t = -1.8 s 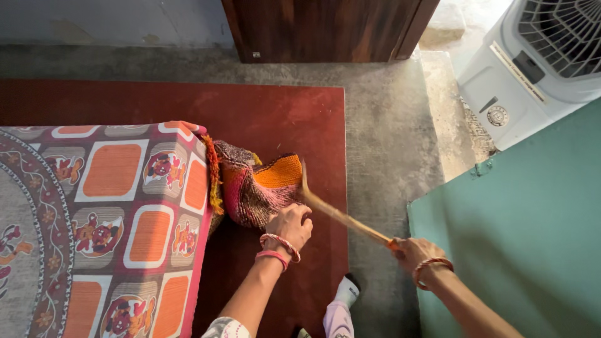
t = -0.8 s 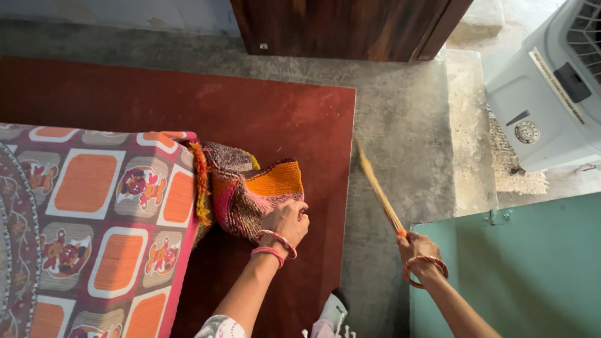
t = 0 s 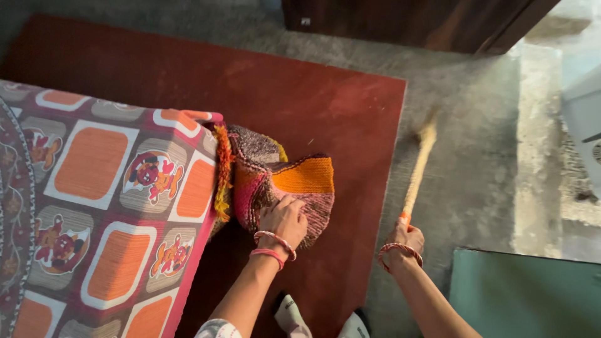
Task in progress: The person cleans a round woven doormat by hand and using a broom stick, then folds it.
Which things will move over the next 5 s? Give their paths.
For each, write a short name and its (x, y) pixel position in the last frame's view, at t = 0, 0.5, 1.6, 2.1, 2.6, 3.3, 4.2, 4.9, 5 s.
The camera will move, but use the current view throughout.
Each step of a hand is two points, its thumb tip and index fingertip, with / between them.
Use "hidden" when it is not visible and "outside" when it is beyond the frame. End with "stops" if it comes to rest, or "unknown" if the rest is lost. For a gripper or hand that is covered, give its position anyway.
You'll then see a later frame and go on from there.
straw broom with orange handle: (416, 178) (409, 161) (401, 155) stops
round multicolored knitted mat: (274, 182) (274, 182) (274, 182) (264, 184) (278, 178) (292, 153) (319, 135) (364, 153) (376, 145)
left hand: (301, 213)/(302, 203) (320, 209)/(319, 205) (317, 203)/(317, 190) (311, 219)/(308, 191) (312, 192)/(303, 164) (311, 149)/(314, 134) (180, 70)/(174, 44) (225, 99)/(222, 82) (220, 105)/(216, 94)
right hand: (401, 219)/(400, 228) (375, 216)/(384, 222) (338, 197)/(336, 200) (315, 199)/(314, 202) (314, 177)/(313, 176) (341, 176)/(364, 171) (434, 75)/(424, 58) (514, 21)/(520, 5) outside

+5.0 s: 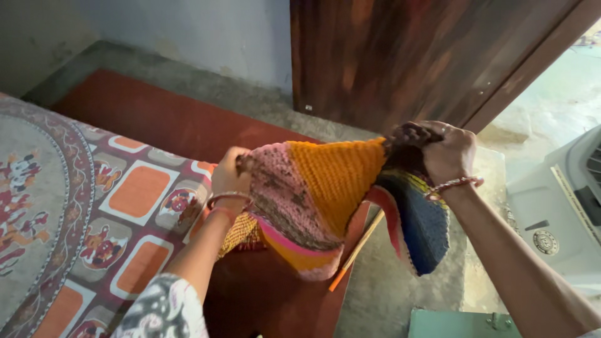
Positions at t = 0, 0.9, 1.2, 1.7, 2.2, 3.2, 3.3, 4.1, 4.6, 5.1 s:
round multicolored knitted mat: (343, 202) (355, 211) (330, 230) (253, 325) (211, 331) outside outside outside outside outside
left hand: (247, 161)/(246, 153) (240, 210)/(227, 212) (198, 260)/(185, 256) outside outside outside outside outside outside outside
right hand: (424, 137)/(415, 122) (478, 118)/(472, 100) (439, 155)/(429, 142) (356, 209)/(349, 203) (328, 237)/(317, 228) outside outside outside outside outside

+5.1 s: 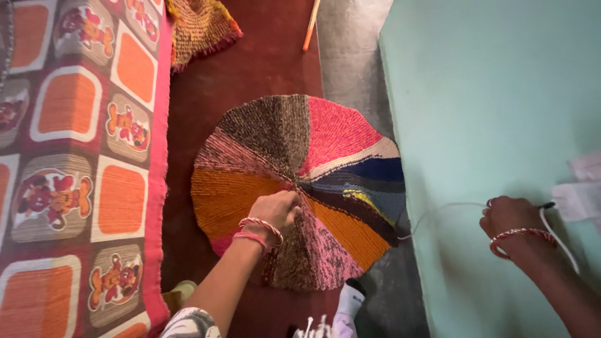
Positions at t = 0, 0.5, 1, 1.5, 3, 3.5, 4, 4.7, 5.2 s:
white charger cable: (484, 205) (513, 265) (496, 195) (537, 252) (386, 192) (386, 192) (386, 192) (386, 192) hidden
left hand: (299, 209)/(294, 204) (297, 215)/(293, 210) (327, 208)/(321, 201) (318, 214)/(314, 209) (279, 229)/(269, 214) (261, 248)/(252, 231) (308, 187)/(293, 173) (279, 103)/(253, 70) (238, 23)/outside
right hand: (490, 222)/(492, 224) (532, 282)/(532, 283) (505, 232)/(503, 229) (569, 291)/(559, 284) (329, 228)/(337, 206) (321, 257)/(327, 239) (351, 218)/(358, 199) (364, 120)/(366, 98) (351, 36)/(354, 21)

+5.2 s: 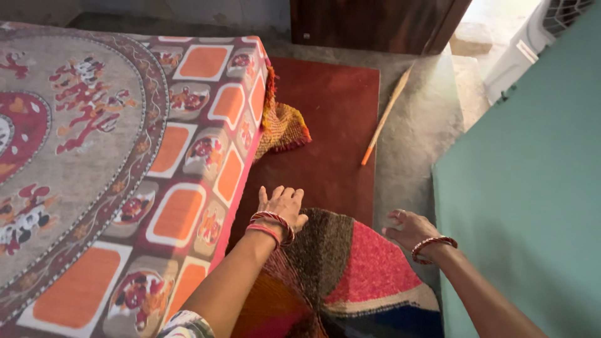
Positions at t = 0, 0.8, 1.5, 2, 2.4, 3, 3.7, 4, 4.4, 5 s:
rectangular yellow fringed mat: (280, 126) (280, 126) (280, 126) (280, 126) (285, 131) (288, 126) (325, 128) (346, 86) (327, 97) (314, 117)
left hand: (304, 218)/(298, 190) (286, 131)/(284, 120) (276, 98)/(272, 89) (282, 108)/(271, 98) (283, 114)/(266, 105) (288, 115)/(284, 109) (304, 91)/(302, 78) (307, 61)/(305, 51) (309, 46)/(311, 44) (323, 79)/(323, 72)
right hand: (385, 231)/(391, 214) (344, 134)/(347, 130) (310, 92)/(314, 89) (295, 99)/(298, 93) (299, 108)/(301, 103) (308, 103)/(312, 104) (336, 77)/(340, 78) (356, 49)/(360, 42) (363, 30)/(365, 29) (371, 104)/(373, 112)

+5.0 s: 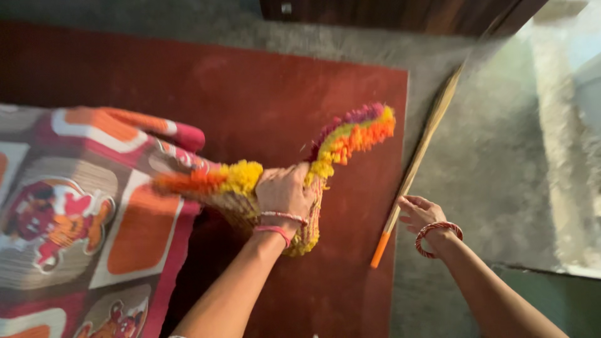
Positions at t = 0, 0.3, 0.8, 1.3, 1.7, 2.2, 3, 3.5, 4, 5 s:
straw broom with orange handle: (414, 167) (414, 167) (391, 178) (400, 170) (450, 166) (428, 198) outside (389, 334) outside outside
rectangular yellow fringed mat: (296, 192) (296, 205) (301, 205) (307, 214) (314, 214) (273, 270) outside outside outside outside
left hand: (308, 185)/(307, 168) (305, 184)/(307, 172) (302, 174)/(307, 158) (311, 184)/(305, 176) (319, 198)/(305, 195) (271, 241)/(247, 242) outside outside outside outside
right hand: (401, 198)/(401, 200) (377, 225)/(395, 216) (367, 238)/(388, 236) (386, 227)/(393, 228) (449, 213)/(441, 233) (536, 266)/(531, 240) outside outside outside outside

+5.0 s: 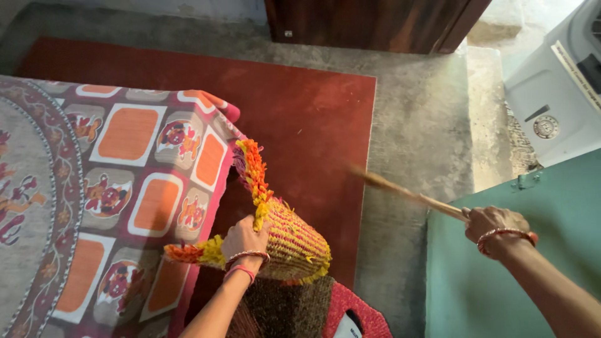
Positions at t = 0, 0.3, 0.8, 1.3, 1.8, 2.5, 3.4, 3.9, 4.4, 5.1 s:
straw broom with orange handle: (427, 200) (415, 228) (460, 192) (497, 194) (414, 206) (341, 171) (319, 154) (420, 139) (400, 131) (326, 148)
rectangular yellow fringed mat: (282, 239) (290, 234) (317, 218) (331, 219) (333, 210) (302, 186) (282, 189) (312, 164) (329, 185) (310, 190)
left hand: (272, 223)/(257, 228) (280, 217)/(266, 221) (305, 205)/(289, 208) (319, 200)/(304, 203) (321, 190)/(306, 195) (290, 172)/(277, 176) (273, 183)/(266, 183) (316, 165)/(314, 165) (306, 176)/(302, 176) (287, 169)/(283, 166)
right hand: (471, 218)/(473, 220) (475, 225)/(464, 225) (509, 210)/(516, 216) (531, 212)/(532, 216) (473, 219)/(467, 219) (389, 188)/(380, 182) (356, 174)/(352, 171) (440, 171)/(441, 172) (433, 167)/(438, 162) (372, 175)/(367, 167)

